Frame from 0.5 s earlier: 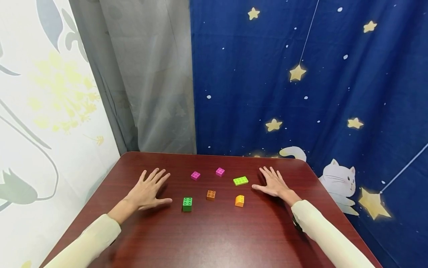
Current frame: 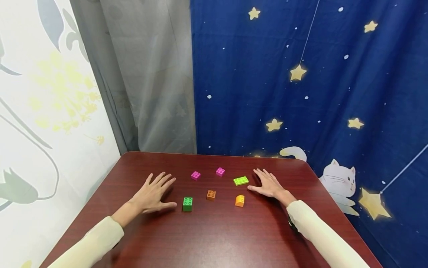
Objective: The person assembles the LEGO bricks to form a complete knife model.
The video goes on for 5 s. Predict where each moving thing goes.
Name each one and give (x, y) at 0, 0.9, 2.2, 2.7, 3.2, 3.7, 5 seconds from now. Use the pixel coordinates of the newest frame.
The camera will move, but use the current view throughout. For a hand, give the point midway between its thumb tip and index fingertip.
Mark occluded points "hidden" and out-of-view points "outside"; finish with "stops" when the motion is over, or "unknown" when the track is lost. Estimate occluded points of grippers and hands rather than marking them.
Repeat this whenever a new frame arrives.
long lime green LEGO plate: (241, 181) (241, 181) (240, 182) (239, 182) (239, 180) (237, 178) (210, 189)
left hand: (171, 192) (180, 200) (185, 204) stops
right hand: (248, 179) (239, 180) (236, 183) (236, 184) (236, 181) (233, 180) (206, 191)

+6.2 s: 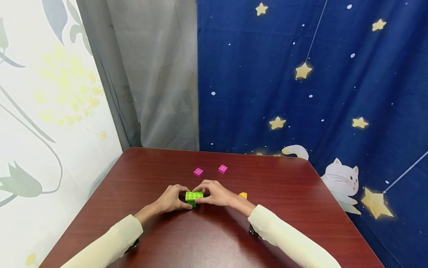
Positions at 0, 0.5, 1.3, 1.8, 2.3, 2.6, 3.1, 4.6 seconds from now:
right hand: (190, 197) (188, 198) (186, 199) (186, 198) (186, 199) (186, 199) (186, 198) (209, 191)

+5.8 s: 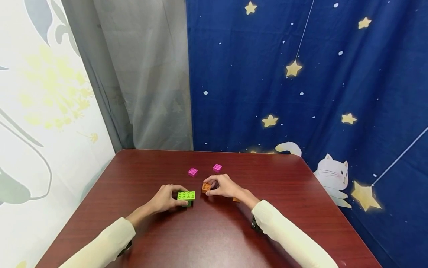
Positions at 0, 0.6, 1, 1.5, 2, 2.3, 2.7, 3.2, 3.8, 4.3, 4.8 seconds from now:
orange-brown square LEGO brick: (206, 188) (199, 187) (195, 187) (189, 190) (186, 191) stops
right hand: (201, 190) (194, 189) (189, 190) (183, 192) (180, 194) (180, 194) (180, 194) (180, 195) (181, 191) stops

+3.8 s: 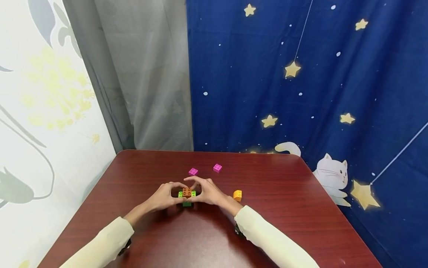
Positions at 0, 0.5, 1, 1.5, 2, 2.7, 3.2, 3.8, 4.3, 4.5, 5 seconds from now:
right hand: (181, 191) (183, 191) (183, 192) (189, 188) (194, 178) (192, 172) (190, 172) (193, 174) (196, 178) (196, 178) (194, 181)

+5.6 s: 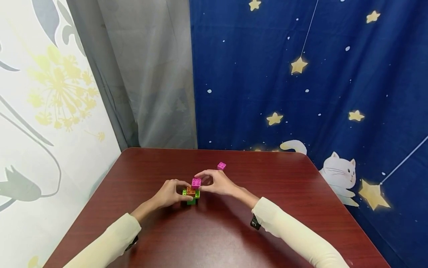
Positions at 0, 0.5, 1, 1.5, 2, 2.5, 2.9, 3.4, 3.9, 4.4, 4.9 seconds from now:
right hand: (193, 184) (189, 188) (186, 188) (185, 188) (184, 190) (184, 190) (185, 189) (186, 187) (186, 189) (191, 187) (204, 170)

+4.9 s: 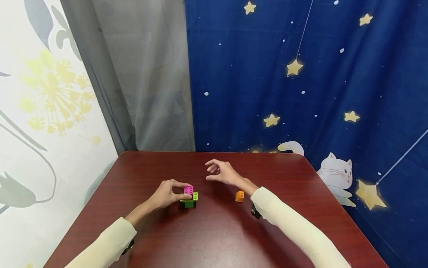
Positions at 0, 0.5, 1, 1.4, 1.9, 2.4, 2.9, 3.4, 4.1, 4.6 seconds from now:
right hand: (202, 173) (209, 167) (214, 165) (216, 165) (217, 165) (217, 166) (216, 168) (215, 169) (212, 170) (209, 173)

